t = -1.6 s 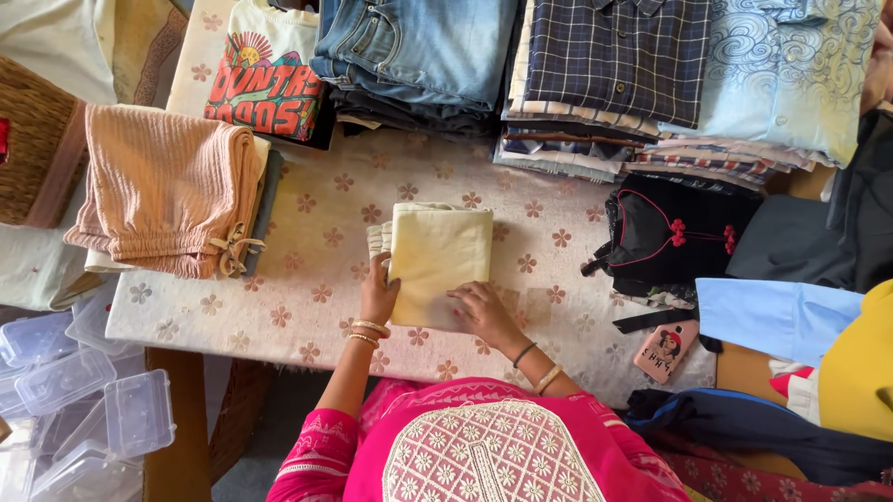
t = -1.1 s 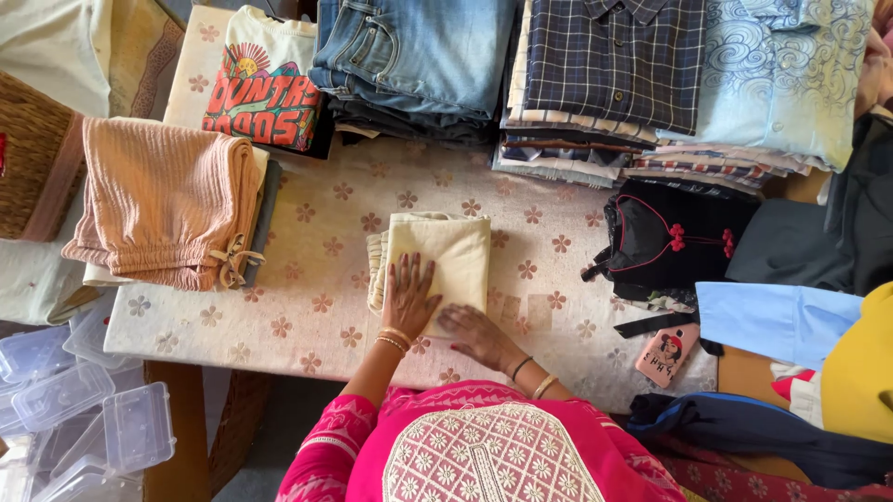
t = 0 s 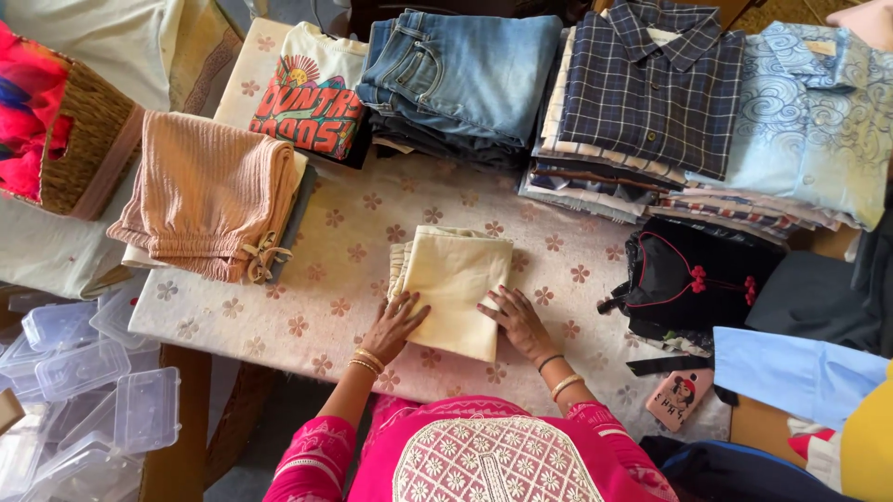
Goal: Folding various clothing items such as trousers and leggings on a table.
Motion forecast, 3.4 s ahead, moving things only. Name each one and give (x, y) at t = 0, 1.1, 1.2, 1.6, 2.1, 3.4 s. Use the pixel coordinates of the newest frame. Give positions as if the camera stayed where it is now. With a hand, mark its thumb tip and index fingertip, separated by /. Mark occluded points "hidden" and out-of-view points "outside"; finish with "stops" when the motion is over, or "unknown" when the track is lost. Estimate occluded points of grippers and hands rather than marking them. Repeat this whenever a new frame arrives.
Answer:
cream trousers: (456, 290) (468, 281) (467, 281) (463, 287) (464, 291) (268, 209)
left hand: (400, 328)/(429, 306) (473, 309)/(471, 282) (469, 310)/(462, 275) (434, 281)/(409, 243) (430, 281)/(401, 272) (250, 261)/(237, 240)
right hand: (511, 315)/(477, 304) (479, 317)/(491, 286) (478, 323)/(493, 288) (484, 326)/(510, 292) (499, 330)/(509, 307) (350, 199)/(333, 172)

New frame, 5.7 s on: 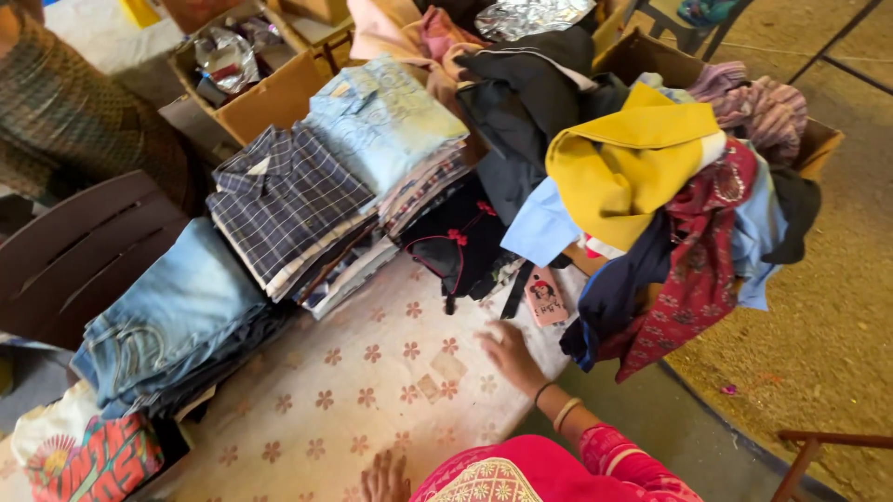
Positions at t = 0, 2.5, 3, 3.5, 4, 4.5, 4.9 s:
mustard yellow trousers with white side stripe: (628, 165) hidden (338, 447) (366, 459) (385, 469) (392, 467) (392, 471)
right hand: (487, 350)/(481, 338) (618, 235)/(626, 217) (558, 272)/(555, 263) (511, 300)/(507, 288) (487, 308)/(484, 299) (468, 414)/(447, 391) (459, 407)/(445, 392)

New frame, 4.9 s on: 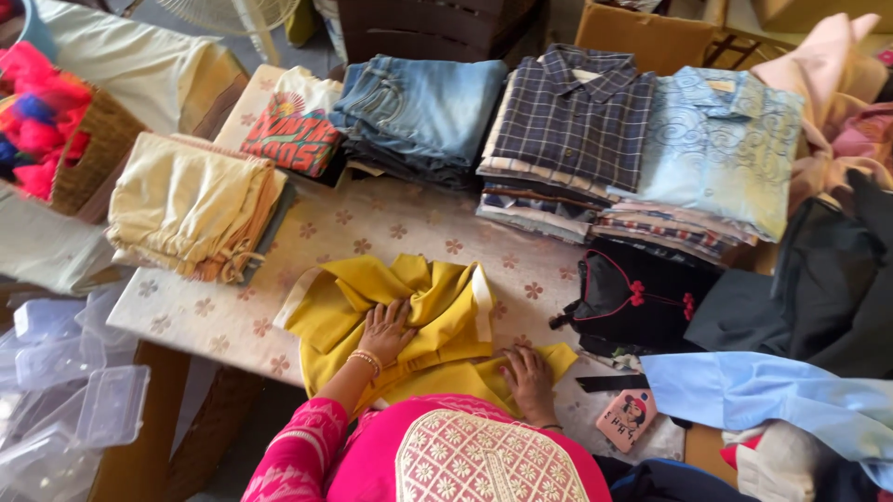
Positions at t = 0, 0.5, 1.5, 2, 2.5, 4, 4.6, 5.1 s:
mustard yellow trousers with white side stripe: (405, 328) (403, 323) (408, 284) (414, 276) (419, 271) (404, 333) (412, 336) (441, 351)
left hand: (415, 332)/(407, 299) (403, 303)/(398, 296) (386, 334)/(389, 324) (429, 342)/(453, 337) (427, 315)/(437, 317) (430, 376)/(458, 370) (407, 401)/(425, 355) (340, 367)/(349, 340)
right hand: (502, 369)/(507, 349) (503, 384)/(509, 378) (471, 358)/(466, 362) (440, 366)/(440, 360) (490, 364)/(509, 341) (484, 323)/(483, 321) (430, 300)/(418, 284) (589, 360)/(597, 357)

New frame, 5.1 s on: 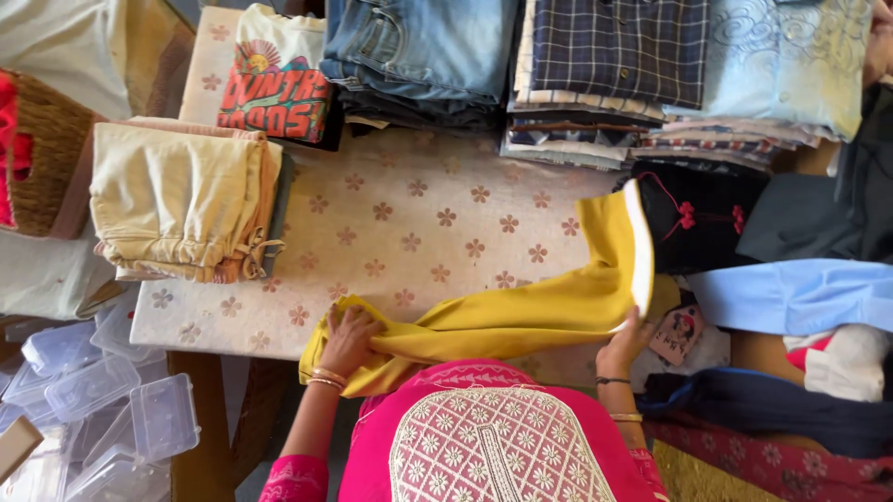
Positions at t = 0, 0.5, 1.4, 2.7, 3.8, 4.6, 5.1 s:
mustard yellow trousers with white side stripe: (481, 321) (436, 268) (429, 259) (446, 278) (480, 266) (461, 299) (458, 296)
left hand: (380, 355)/(382, 326) (309, 189)/(315, 174) (308, 271)/(259, 269) (370, 197)/(366, 165) (306, 213)/(312, 191) (306, 319)/(309, 315) (292, 291)/(268, 292)
right hand: (637, 305)/(642, 299) (639, 241)/(620, 236) (603, 314)/(604, 297) (578, 257)/(587, 241) (729, 294)/(728, 289) (644, 376)/(639, 371) (557, 296)/(573, 270)

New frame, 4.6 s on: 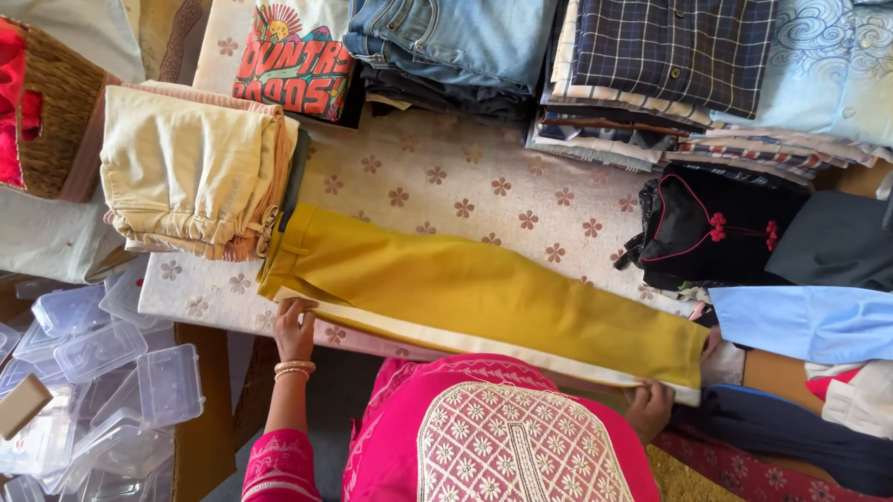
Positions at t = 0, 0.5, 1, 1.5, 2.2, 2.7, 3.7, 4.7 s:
mustard yellow trousers with white side stripe: (467, 296) (464, 292) (464, 299) (482, 302) (479, 317) (478, 308) (473, 310) (482, 291)
left hand: (308, 308)/(311, 305) (295, 277)/(270, 276) (292, 292)/(254, 285) (456, 248)/(465, 227) (435, 319)/(456, 300) (445, 277)/(438, 247) (448, 256)/(443, 246) (395, 240)/(385, 232)
right hand: (650, 386)/(645, 379) (568, 299)/(587, 274) (537, 307)/(532, 290) (530, 303)/(547, 267) (523, 340)/(531, 327) (547, 306)/(558, 291) (612, 383)/(623, 366) (626, 313)/(637, 310)

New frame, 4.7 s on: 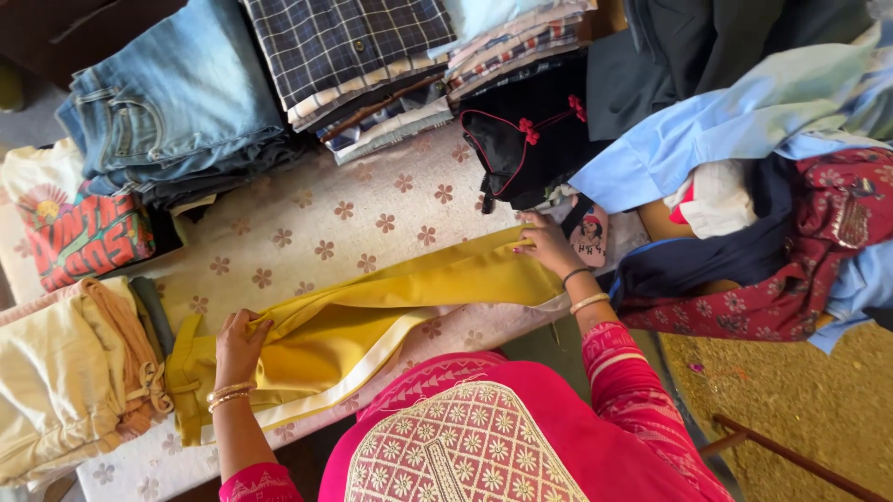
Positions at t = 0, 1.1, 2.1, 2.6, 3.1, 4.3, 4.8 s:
mustard yellow trousers with white side stripe: (374, 314) (374, 311) (395, 278) (396, 283) (387, 290) (386, 311) (373, 317)
left hand: (268, 321)/(255, 319) (254, 334)/(250, 334) (335, 361)/(339, 352) (324, 369)/(331, 364) (284, 379)/(256, 379) (266, 368)/(239, 368) (327, 336)/(294, 316)
right hand: (513, 250)/(522, 241) (628, 247)/(644, 241) (591, 186)/(607, 156) (582, 183)/(592, 161) (571, 232)/(592, 182) (535, 235)/(533, 224) (323, 264)/(337, 260)

